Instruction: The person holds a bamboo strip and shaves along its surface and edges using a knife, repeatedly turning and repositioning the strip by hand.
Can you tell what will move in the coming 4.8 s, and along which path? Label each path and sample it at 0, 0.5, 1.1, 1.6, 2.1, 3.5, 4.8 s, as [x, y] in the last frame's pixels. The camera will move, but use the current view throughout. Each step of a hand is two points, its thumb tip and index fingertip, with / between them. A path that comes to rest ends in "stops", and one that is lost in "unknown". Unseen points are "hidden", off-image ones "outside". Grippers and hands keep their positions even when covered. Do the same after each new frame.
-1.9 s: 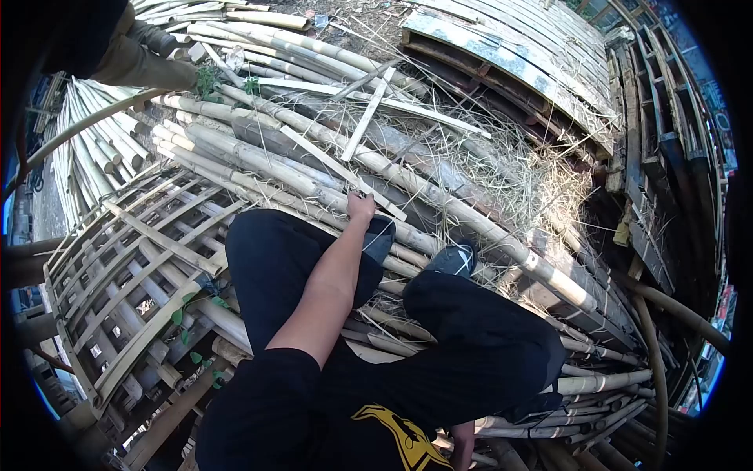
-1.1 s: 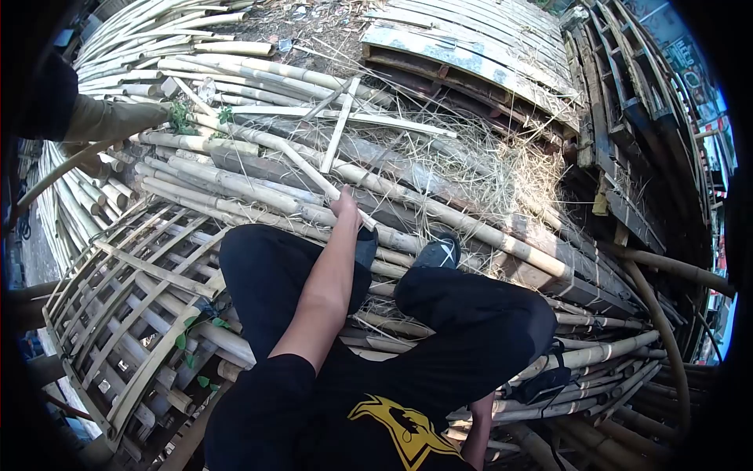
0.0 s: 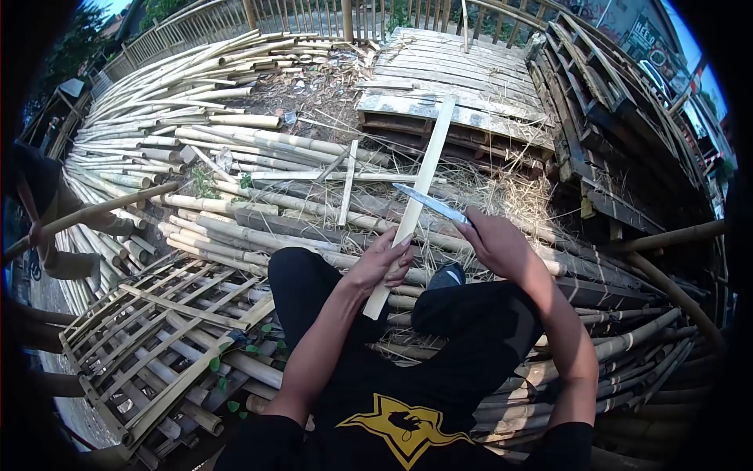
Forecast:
flat pale bamboo strip: [415, 204] [417, 215] [412, 226] [401, 226] [385, 278] [419, 253] [412, 235]
steel knife with black handle: [445, 210] [434, 232] [460, 184] [429, 214] [519, 176] [470, 200] [429, 225]
left hand: [409, 240]/[417, 235] [414, 246]/[424, 248] [410, 248]/[420, 249] [402, 243]/[407, 247] [365, 318]/[376, 318] [410, 281]/[419, 284] [405, 263]/[412, 270]
right hand: [464, 224]/[474, 222] [447, 241]/[456, 237] [469, 192]/[478, 203] [438, 217]/[449, 216] [525, 183]/[530, 192] [475, 205]/[484, 214] [439, 229]/[448, 230]

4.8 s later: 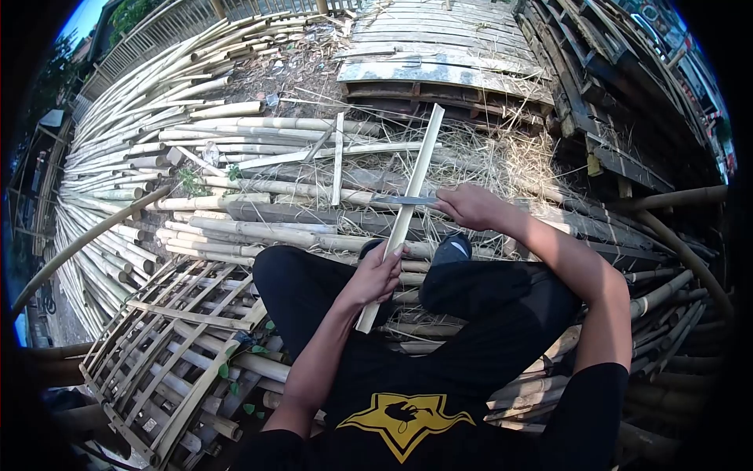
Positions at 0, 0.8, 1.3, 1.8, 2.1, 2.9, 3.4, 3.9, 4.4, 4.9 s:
flat pale bamboo strip: [405, 215] [409, 240] [388, 212] [403, 214] [400, 220] [394, 255] [401, 232] [399, 231] [393, 230] [397, 256]
steel knife with black handle: [424, 201] [461, 164] [482, 148] [424, 207] [431, 193] [482, 164] [433, 202] [459, 173] [417, 224] [459, 166]
left hand: [400, 247]/[409, 254] [399, 273]/[408, 279] [387, 240]/[399, 240] [403, 232]/[408, 240] [403, 239]/[403, 250] [390, 291]/[395, 300] [400, 257]/[402, 267] [396, 258]/[402, 267] [392, 251]/[398, 258] [391, 281]/[396, 289]
right hand: [435, 205]/[446, 204] [466, 167]/[477, 175] [488, 154]/[497, 167] [434, 209]/[446, 210] [440, 196]/[451, 197] [485, 166]/[499, 177] [443, 205]/[457, 207] [472, 180]/[482, 190] [429, 228]/[440, 225] [466, 169]/[478, 177]

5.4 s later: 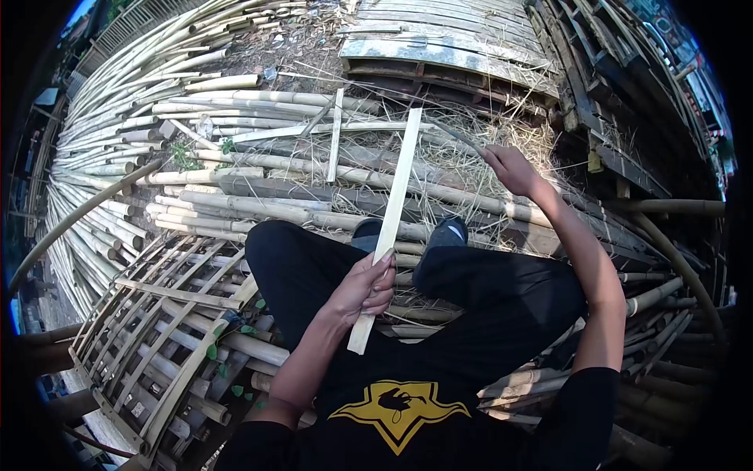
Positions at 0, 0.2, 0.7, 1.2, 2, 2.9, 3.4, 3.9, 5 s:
flat pale bamboo strip: [389, 227] [394, 209] [403, 222] [398, 209] [404, 224] [391, 205] [404, 194] [401, 222] [394, 190]
steel knife with black handle: [473, 145] [427, 192] [462, 153] [427, 186] [451, 151] [453, 139] [416, 194] [460, 150] [497, 159]
left hand: [387, 254]/[393, 265] [396, 232]/[403, 242] [403, 251]/[407, 260] [400, 234]/[404, 246] [394, 269]/[400, 281] [388, 254]/[390, 265] [398, 221]/[390, 228] [392, 253]/[384, 258] [395, 223]/[386, 233]
right hand: [481, 152]/[490, 163] [438, 195]/[448, 196] [474, 160]/[484, 170] [437, 188]/[446, 185] [462, 156]/[473, 166] [464, 148]/[476, 157] [426, 198]/[439, 194] [466, 153]/[483, 164] [496, 163]/[521, 172]

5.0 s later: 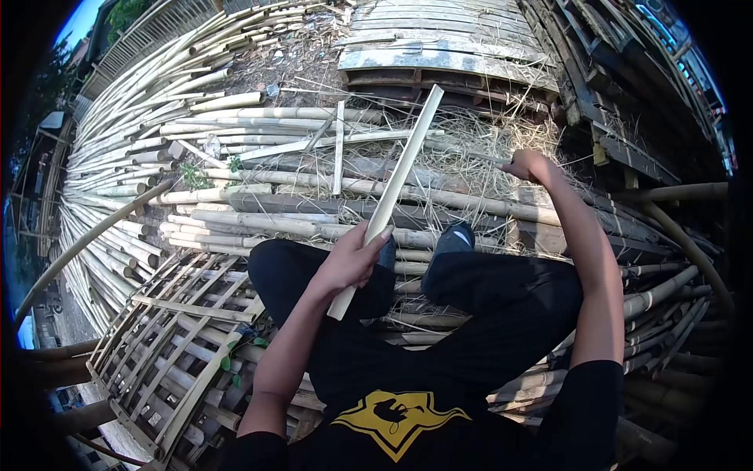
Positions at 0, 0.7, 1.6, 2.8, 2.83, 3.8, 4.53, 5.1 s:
flat pale bamboo strip: [388, 201] [404, 190] [407, 205] [402, 200] [401, 201] [401, 248] [385, 199] [390, 208]
steel knife with black handle: [497, 161] [425, 187] [463, 149] [434, 182] [435, 176] [469, 153] [444, 136] [424, 180]
left hand: [390, 235]/[383, 244] [412, 213]/[403, 225] [414, 230]/[411, 235] [413, 225]/[409, 230] [412, 228]/[409, 233] [403, 283]/[399, 289] [386, 225]/[375, 225] [387, 229]/[377, 227]
right hand: [495, 165]/[522, 172] [435, 191]/[452, 197] [467, 155]/[483, 164] [441, 182]/[456, 183] [447, 174]/[463, 177] [474, 159]/[490, 167] [451, 144]/[469, 156] [430, 184]/[450, 188]

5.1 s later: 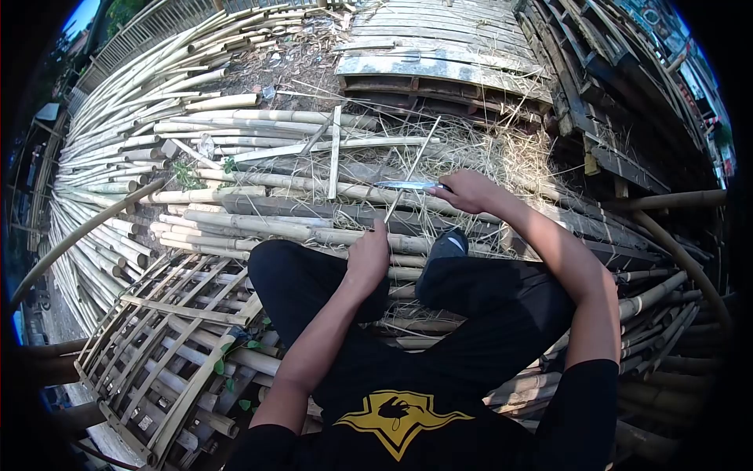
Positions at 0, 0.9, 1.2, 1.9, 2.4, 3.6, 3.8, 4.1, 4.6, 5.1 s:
flat pale bamboo strip: [389, 212] [406, 203] [409, 213] [389, 225] [399, 205] [387, 207] [379, 207] [383, 208] [380, 199] [387, 204]
steel knife with black handle: [424, 186] [420, 192] [453, 159] [524, 135] [424, 180] [431, 165] [399, 202] [412, 183] [459, 147] [407, 201]
left hand: [386, 233]/[376, 231] [408, 229]/[399, 229] [410, 243]/[399, 249] [387, 269]/[382, 274] [397, 226]/[400, 244] [381, 231]/[389, 245] [373, 230]/[382, 242] [373, 235]/[380, 247] [372, 228]/[383, 242] [378, 235]/[384, 248]
right hand: [430, 189]/[448, 194] [428, 195]/[445, 198] [453, 164]/[468, 170] [527, 143]/[537, 158] [433, 185]/[450, 192] [440, 171]/[456, 184] [411, 209]/[424, 211] [420, 191]/[431, 196] [465, 153]/[475, 171] [419, 205]/[429, 208]

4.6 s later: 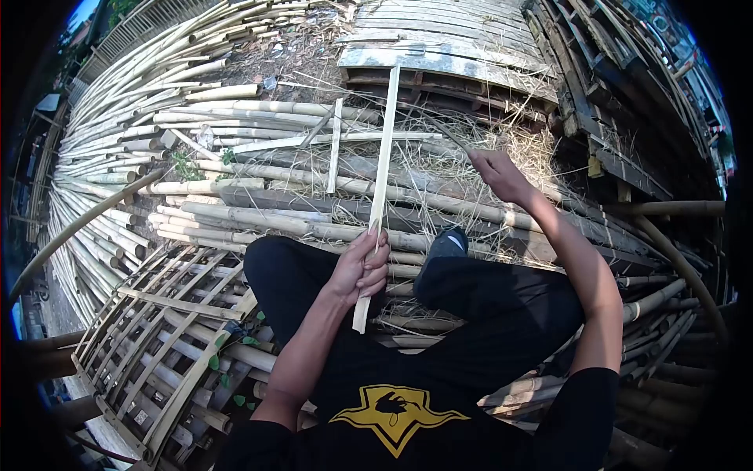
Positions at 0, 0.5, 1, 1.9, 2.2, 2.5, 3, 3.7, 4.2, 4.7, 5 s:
flat pale bamboo strip: [379, 198] [387, 204] [410, 214] [409, 208] [415, 218] [402, 204] [390, 196] [403, 211] [396, 227] [346, 148] [434, 128]
steel knife with black handle: [462, 146] [408, 201] [523, 117] [463, 127] [487, 118] [528, 165] [463, 135] [507, 129] [442, 141] [444, 150] [461, 133]
left hand: [370, 228]/[381, 243] [376, 236]/[382, 249] [388, 255]/[390, 270] [387, 254]/[391, 270] [393, 257]/[396, 272] [389, 245]/[396, 260] [390, 225]/[397, 244] [387, 259]/[389, 277] [381, 244]/[368, 246] [303, 160]/[281, 144] [422, 212]/[424, 208]
right hand: [469, 153]/[479, 171] [419, 205]/[430, 208] [525, 124]/[532, 143] [471, 137]/[479, 149] [501, 123]/[511, 141] [527, 166]/[546, 179] [477, 146]/[499, 161] [510, 135]/[523, 153] [460, 182]/[457, 141] [443, 192]/[459, 188] [428, 149]/[438, 165]

